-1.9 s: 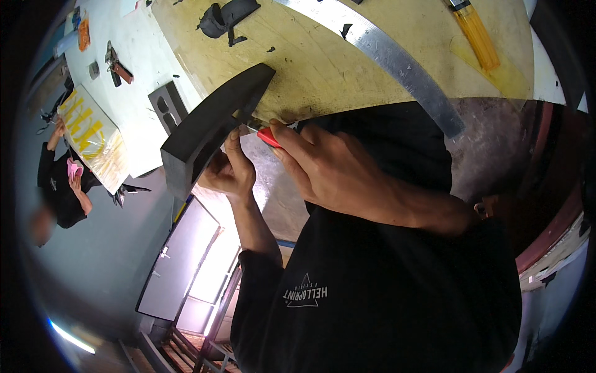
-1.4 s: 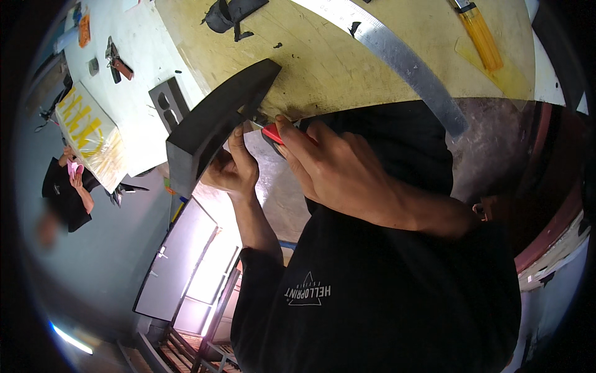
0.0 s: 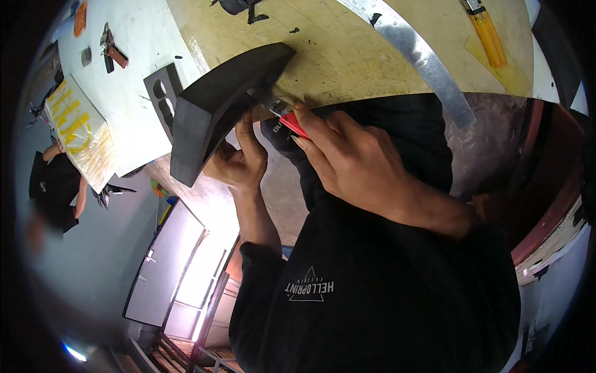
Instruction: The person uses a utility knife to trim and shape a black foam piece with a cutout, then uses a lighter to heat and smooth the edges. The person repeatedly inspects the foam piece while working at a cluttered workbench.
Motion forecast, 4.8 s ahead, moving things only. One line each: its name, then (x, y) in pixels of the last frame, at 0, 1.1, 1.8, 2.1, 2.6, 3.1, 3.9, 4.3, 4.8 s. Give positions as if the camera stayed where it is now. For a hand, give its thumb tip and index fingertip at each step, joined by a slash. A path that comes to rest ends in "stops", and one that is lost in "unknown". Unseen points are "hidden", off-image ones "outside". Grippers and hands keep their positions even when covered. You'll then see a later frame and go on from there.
black foam block with cutout: (223, 103) (227, 101) (230, 100) (233, 100) (235, 92) (228, 89) (240, 97) (218, 112) (225, 105)
red utility knife: (291, 120) (295, 118) (294, 112) (298, 110) (308, 102) (406, 88) (369, 108) (386, 148) (345, 90)
left hand: (241, 110)/(225, 102) (243, 111)/(223, 100) (242, 108)/(226, 99) (242, 108)/(228, 98) (245, 105)/(231, 97) (253, 121)/(254, 102) (238, 155)/(239, 88) (199, 166)/(242, 83) (198, 180)/(243, 80)
right hand: (308, 145)/(303, 110) (313, 142)/(310, 108) (322, 139)/(310, 104) (322, 135)/(312, 102) (325, 127)/(315, 95) (359, 117)/(378, 86) (318, 137)/(306, 104) (332, 145)/(334, 125) (308, 131)/(309, 86)

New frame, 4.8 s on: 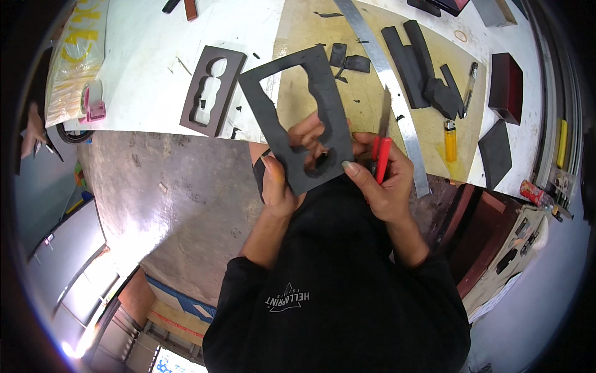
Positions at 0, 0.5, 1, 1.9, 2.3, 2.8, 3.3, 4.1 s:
black foam block with cutout: (298, 119) (295, 81) (294, 83) (288, 93) (286, 95) (284, 97) (281, 98) (280, 99)
red utility knife: (383, 149) (380, 139) (313, 163) (294, 162) (288, 157) (292, 158) (296, 156) (298, 151)
left hand: (255, 163)/(311, 111) (273, 130)/(245, 111) (276, 130)/(261, 110) (269, 133)/(245, 115) (267, 132)/(244, 115) (263, 133)/(242, 111) stops
right hand: (347, 166)/(357, 138) (357, 156)/(372, 134) (320, 178)/(321, 158) (302, 178)/(302, 161) (297, 175)/(300, 153) (301, 176)/(304, 155) (304, 175)/(309, 152) (311, 171)/(311, 148)

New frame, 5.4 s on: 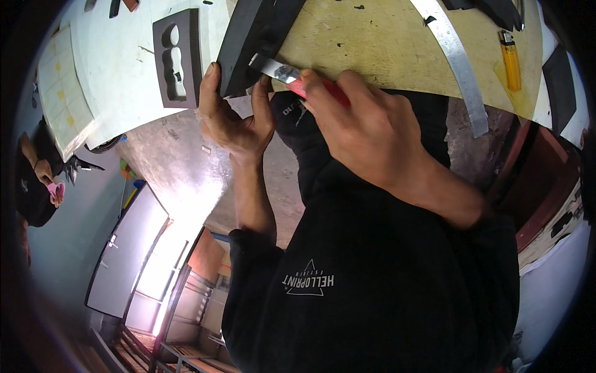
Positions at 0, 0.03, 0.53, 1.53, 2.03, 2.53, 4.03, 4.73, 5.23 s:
black foam block with cutout: (258, 37) (256, 38) (259, 43) (245, 28) (301, 31) (302, 33) (270, 51) (261, 48) (275, 84)
red utility knife: (298, 85) (296, 85) (300, 84) (406, 100) (403, 50) (424, 60) (391, 22) (367, 16) (367, 16)
left hand: (256, 79)/(204, 68) (257, 79)/(204, 68) (264, 81)/(209, 72) (268, 82)/(185, 65) (324, 144)/(219, 74) (252, 173)/(261, 82) (245, 60)/(216, 39) (228, 57)/(209, 33) (223, 81)/(221, 41)
right hand: (321, 108)/(315, 78) (320, 107)/(314, 77) (327, 106)/(318, 78) (381, 124)/(406, 78) (362, 65)/(359, 40) (356, 98)/(363, 61) (378, 45)/(396, 2) (512, 59)/(529, 47) (507, 60)/(510, 45)

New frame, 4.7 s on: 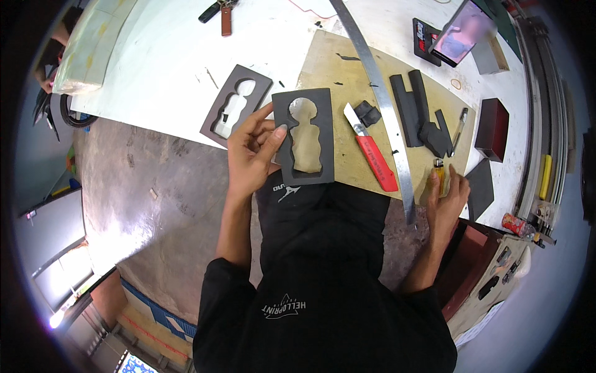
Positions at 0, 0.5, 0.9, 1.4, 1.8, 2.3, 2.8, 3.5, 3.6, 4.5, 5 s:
black foam block with cutout: (304, 136) (314, 162) (324, 172) (344, 204) (344, 204) (311, 195) (313, 197) (306, 193) (306, 188) (344, 199) (341, 200)
yellow lighter: (439, 175) (436, 173) (427, 173) (395, 172) (386, 186) (375, 202) (376, 202) (389, 181) (383, 188) (357, 199) (385, 187)
left hand: (283, 130)/(275, 105) (288, 145)/(294, 119) (292, 152)/(299, 128) (321, 177)/(331, 156) (322, 176)/(335, 159) (295, 182)/(344, 179) (306, 183)/(343, 193) (305, 175)/(329, 167) (302, 175)/(334, 168) (320, 196)/(308, 160) (317, 195)/(303, 159)
right hand: (440, 175)/(453, 166) (436, 176)/(441, 167) (428, 177)/(427, 162) (344, 181)/(352, 169) (351, 178)/(354, 181) (352, 188)/(347, 173) (355, 193)/(350, 179) (368, 192)/(371, 182) (383, 181)/(366, 188) (377, 175)/(354, 175) (393, 178)/(370, 171)

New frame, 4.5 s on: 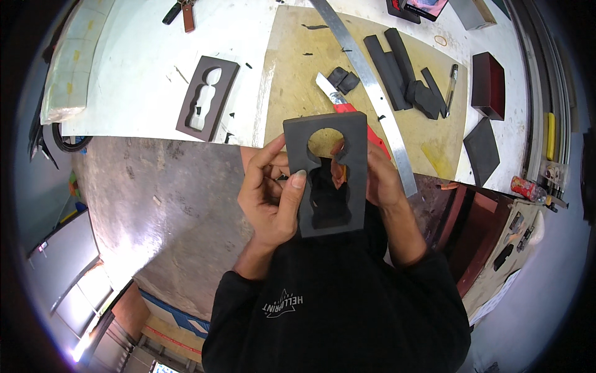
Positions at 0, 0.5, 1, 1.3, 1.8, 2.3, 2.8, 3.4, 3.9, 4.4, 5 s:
black foam block with cutout: (327, 174) (323, 176) (287, 151) (276, 140) (255, 97) (259, 111) (242, 108) stops
red utility knife: (370, 133) (370, 133) (370, 133) (370, 133) (370, 133) (347, 122) (295, 158) (291, 158) (287, 156) (289, 155) (290, 150)
yellow lighter: (343, 173) (371, 156) (380, 142) (367, 151) (421, 128) (428, 138) stops
left hand: (298, 174)/(278, 137) (295, 174)/(273, 137) (230, 166)/(257, 134) (304, 183)/(281, 142) (266, 134)/(249, 115) (266, 136)/(261, 128) (258, 135)/(251, 124) (249, 132)/(247, 122) (258, 130)/(252, 122) (251, 131)/(246, 120) (252, 131)/(248, 119)
right hand: (362, 144)/(338, 148) (379, 145)/(353, 140) (355, 138)/(341, 124) (338, 145)/(329, 134) (425, 126)/(431, 121) (348, 141)/(358, 121) (300, 175)/(293, 172) (294, 176)/(294, 159) (292, 174)/(294, 157) (294, 173)/(297, 156) (295, 172)/(300, 152)

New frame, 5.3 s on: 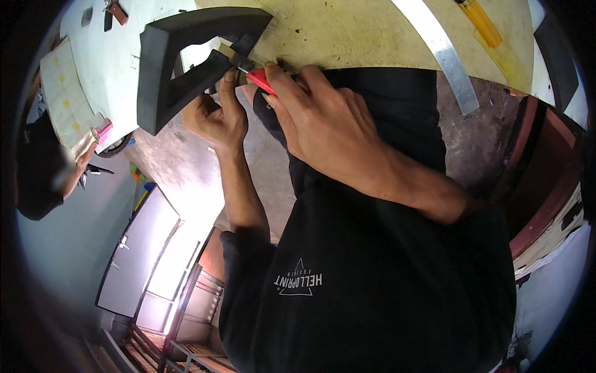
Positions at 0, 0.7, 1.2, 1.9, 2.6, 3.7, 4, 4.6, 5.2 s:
red utility knife: (260, 79) (269, 92) (267, 88) (256, 78) (263, 78) (258, 78) (260, 77) (270, 88) (265, 84)
right hand: (284, 106)/(287, 76) (283, 116)/(277, 90) (284, 110)/(282, 83) (276, 104)/(277, 77) (283, 101)/(284, 72) (280, 102)/(282, 73) (284, 100)/(283, 70) (281, 108)/(279, 81) (277, 109)/(273, 83)

